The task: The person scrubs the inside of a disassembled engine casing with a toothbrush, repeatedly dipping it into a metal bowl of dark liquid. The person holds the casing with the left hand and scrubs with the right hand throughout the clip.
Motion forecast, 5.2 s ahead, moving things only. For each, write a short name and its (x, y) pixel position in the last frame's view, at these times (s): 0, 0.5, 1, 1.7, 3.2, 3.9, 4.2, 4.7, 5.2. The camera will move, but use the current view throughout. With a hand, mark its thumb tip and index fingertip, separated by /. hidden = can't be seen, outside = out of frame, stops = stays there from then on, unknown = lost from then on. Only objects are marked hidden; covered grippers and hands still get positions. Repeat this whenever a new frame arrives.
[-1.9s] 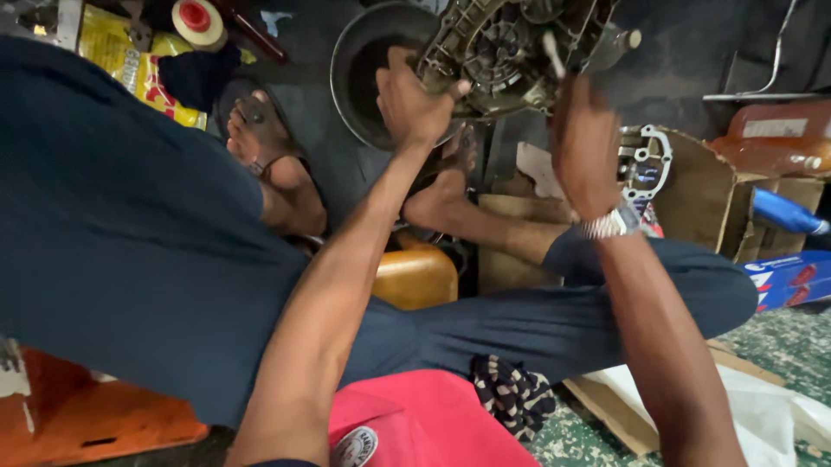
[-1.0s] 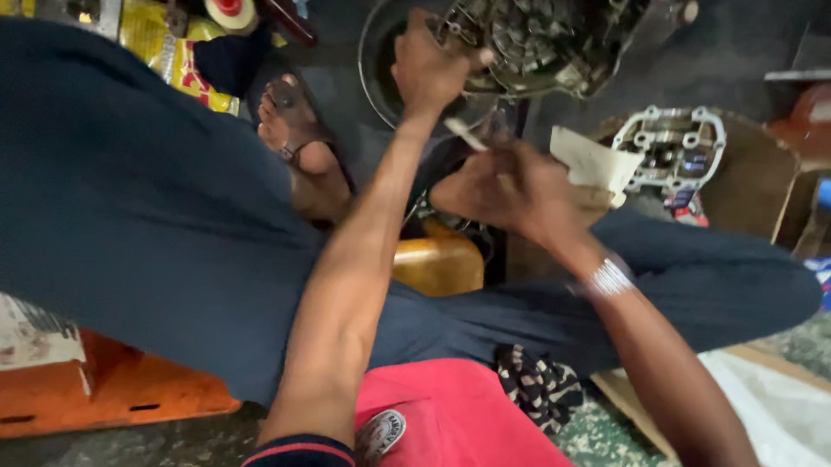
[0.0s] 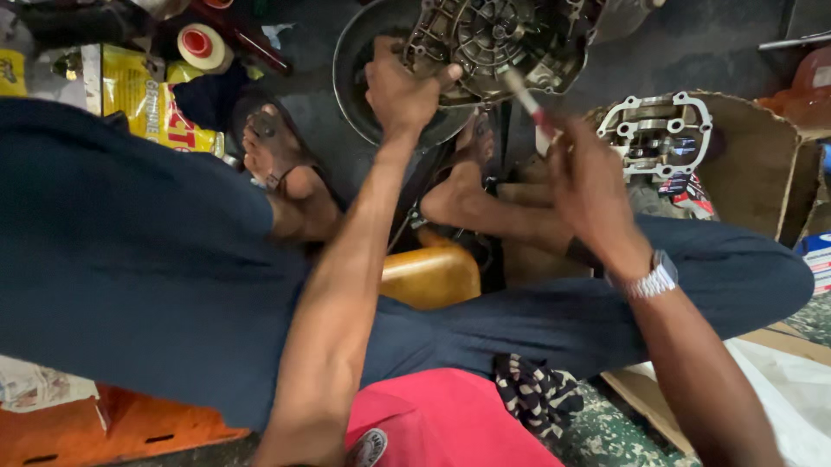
pink and white toothbrush: (535, 112) (547, 42) (557, 36) (559, 48) (549, 79) (562, 76) (546, 67) (544, 66) (530, 70)
left hand: (460, 64)/(408, 42) (461, 74)/(406, 50) (463, 71)/(405, 48) (466, 77)/(407, 51) (460, 71)/(405, 48) (461, 68)/(406, 48) (464, 70)/(408, 48) (477, 77)/(419, 56) (479, 78)/(427, 60)
right hand: (558, 149)/(553, 118) (560, 72)/(561, 58) (564, 73)/(562, 55) (567, 71)/(563, 66) (548, 99)/(549, 93) (573, 96)/(570, 85) (567, 86)/(565, 77) (561, 106)/(565, 95) (550, 105)/(550, 92)

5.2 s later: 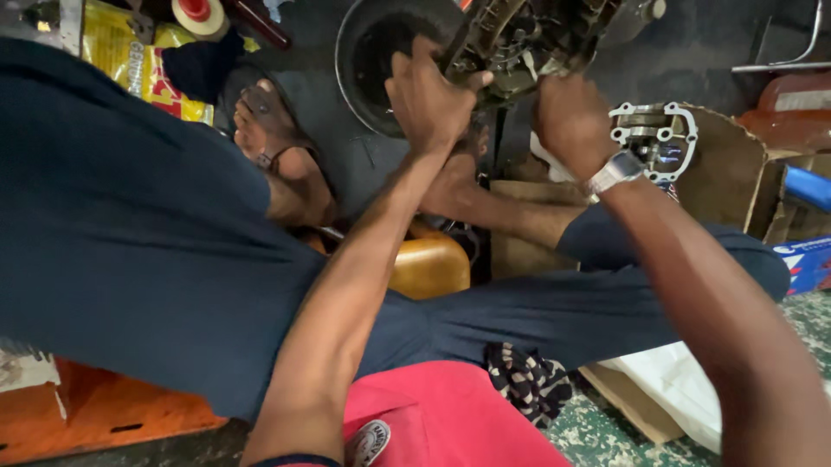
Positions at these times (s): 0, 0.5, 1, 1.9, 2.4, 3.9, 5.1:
metal engine casing: (530, 39) (528, 39) (525, 45) (509, 45) (512, 38) (531, 31) (525, 33)
pink and white toothbrush: (532, 70) (529, 73) (548, 59) (490, 99) (451, 126) (538, 69) (493, 92)
left hand: (487, 72)/(437, 48) (491, 70)/(435, 47) (481, 65)/(430, 43) (465, 43)/(410, 3) (466, 51)/(413, 26) (487, 68)/(441, 40) (481, 68)/(429, 43)
right hand: (548, 106)/(549, 93) (544, 91)/(543, 84) (570, 88)/(566, 77) (411, 103)/(409, 94) (464, 130)/(453, 119) (567, 90)/(565, 82) (503, 110)/(499, 96)

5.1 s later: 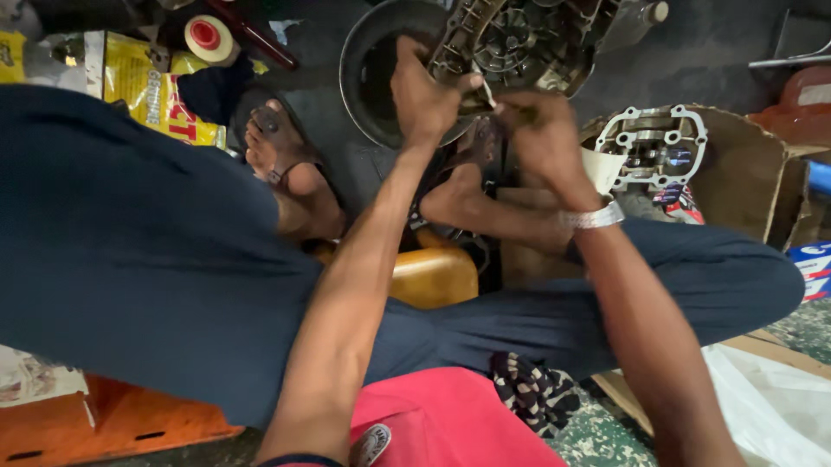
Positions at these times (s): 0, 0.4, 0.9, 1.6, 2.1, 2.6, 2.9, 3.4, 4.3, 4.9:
metal engine casing: (522, 42) (518, 42) (508, 53) (509, 51) (521, 56) (518, 55) (519, 54) (514, 48) (506, 46) (505, 48)
pink and white toothbrush: (492, 101) (587, 104) (575, 105) (581, 105) (588, 95) (562, 81) (583, 86) (583, 76) (542, 111) (511, 136)
left hand: (480, 78)/(427, 56) (479, 72)/(430, 45) (470, 74)/(421, 49) (471, 75)/(422, 49) (485, 83)/(438, 56) (481, 79)/(433, 52) (479, 78)/(434, 49) (474, 68)/(428, 34) (457, 70)/(404, 39) (458, 68)/(408, 41)
right hand: (503, 118)/(498, 105) (593, 118)/(593, 107) (598, 119)/(589, 98) (599, 109)/(600, 100) (605, 135)/(603, 114) (579, 111)/(569, 90) (585, 124)/(596, 96) (606, 101)/(604, 93) (393, 96)/(401, 78) (534, 169)/(528, 140)

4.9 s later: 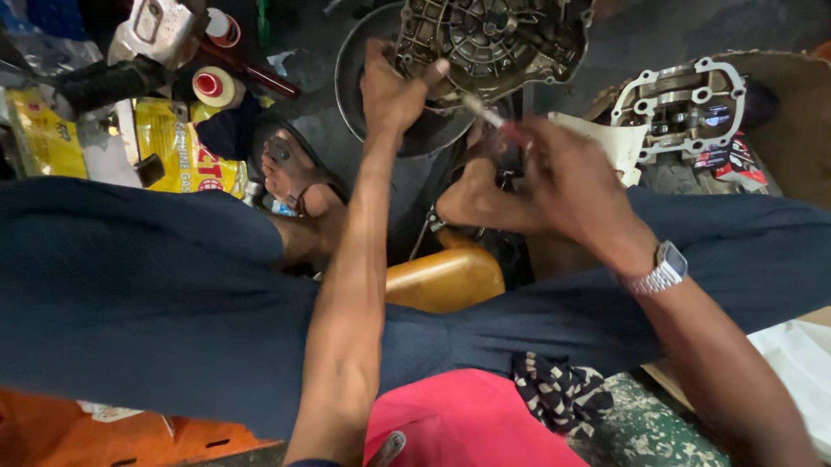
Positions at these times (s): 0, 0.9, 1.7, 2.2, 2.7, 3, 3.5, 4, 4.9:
pink and white toothbrush: (504, 126) (469, 36) (469, 64) (473, 74) (484, 63) (485, 24) (482, 28) (487, 21) (488, 66)
left hand: (447, 65)/(394, 47) (448, 68)/(395, 49) (455, 68)/(403, 46) (459, 68)/(405, 49) (457, 70)/(402, 52) (458, 68)/(400, 50) (463, 69)/(412, 56) (462, 69)/(409, 53) (457, 72)/(405, 55)
right hand: (534, 157)/(522, 127) (501, 72)/(493, 40) (490, 77)/(488, 66) (494, 91)/(492, 70) (490, 80)/(497, 72) (500, 56)/(497, 38) (505, 54)/(495, 33) (505, 55)/(504, 35) (513, 75)/(516, 53)

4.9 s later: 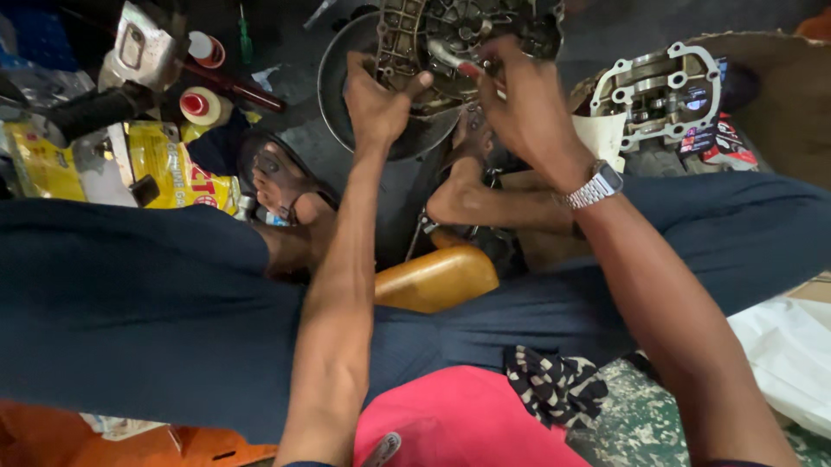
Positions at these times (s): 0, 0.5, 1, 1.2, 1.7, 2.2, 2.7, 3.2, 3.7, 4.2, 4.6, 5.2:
metal engine casing: (467, 36) (469, 43) (475, 38) (472, 40) (470, 42) (471, 44) (470, 45) (470, 45) (470, 57) stops
pink and white toothbrush: (465, 66) (407, 191) stops
black and white patterned cloth: (554, 385) (554, 385) (554, 385) (554, 385) (554, 385) (554, 385) (554, 385) (554, 385) (554, 385) (521, 235) (464, 171) (505, 257)
left hand: (433, 74)/(381, 61) (431, 79)/(383, 64) (431, 79)/(378, 63) (431, 79)/(380, 66) (428, 78)/(379, 63) (428, 78)/(380, 65) (429, 79)/(380, 65) (430, 78)/(382, 63) (431, 74)/(379, 44) (435, 69)/(383, 51) (443, 60)/(381, 42) (436, 63)/(393, 47)
right hand: (485, 73)/(486, 51) (696, 71)/(726, 13) (696, 97)/(751, 47) (682, 94)/(717, 66) (696, 99)/(728, 74) (694, 99)/(728, 74) (689, 98)/(723, 81) (688, 97)/(726, 71) (666, 317)/(639, 255) (518, 230)/(499, 212) (458, 185)/(458, 167) (504, 250)/(490, 232)

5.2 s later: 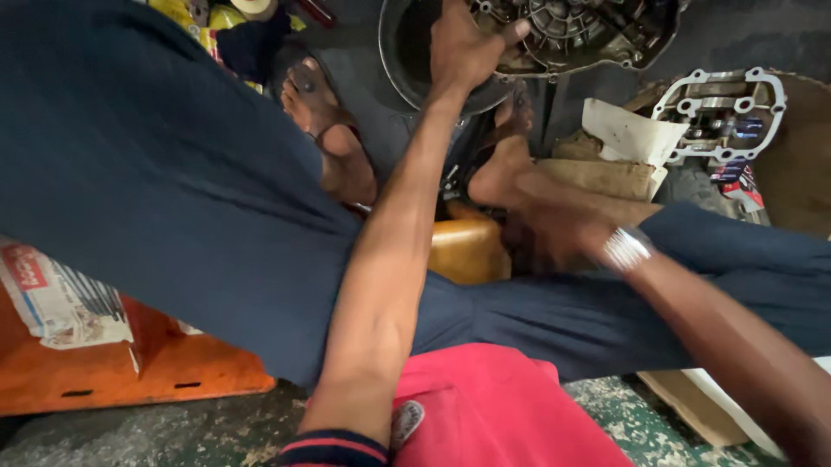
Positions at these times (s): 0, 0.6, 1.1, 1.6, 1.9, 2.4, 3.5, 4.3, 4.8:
metal engine casing: (574, 21) (573, 19) outside outside outside outside (562, 2) outside (559, 5)
pink and white toothbrush: (446, 150) (446, 150) (436, 160) (475, 149) hidden hidden outside outside outside
black and white patterned cloth: (526, 241) (563, 373) stops
left hand: (530, 17)/outside (524, 22)/outside (522, 16)/outside (515, 22)/outside (515, 20)/outside (518, 18)/outside (522, 30)/(470, 0) (535, 31)/outside (523, 35)/(472, 6)
right hand: (532, 234)/(520, 212) (552, 296)/(553, 267) (425, 125)/(443, 145) (461, 146)/(478, 160) (422, 65)/(422, 71) (451, 71)/(452, 65) (607, 21)/outside outside (595, 6)/outside

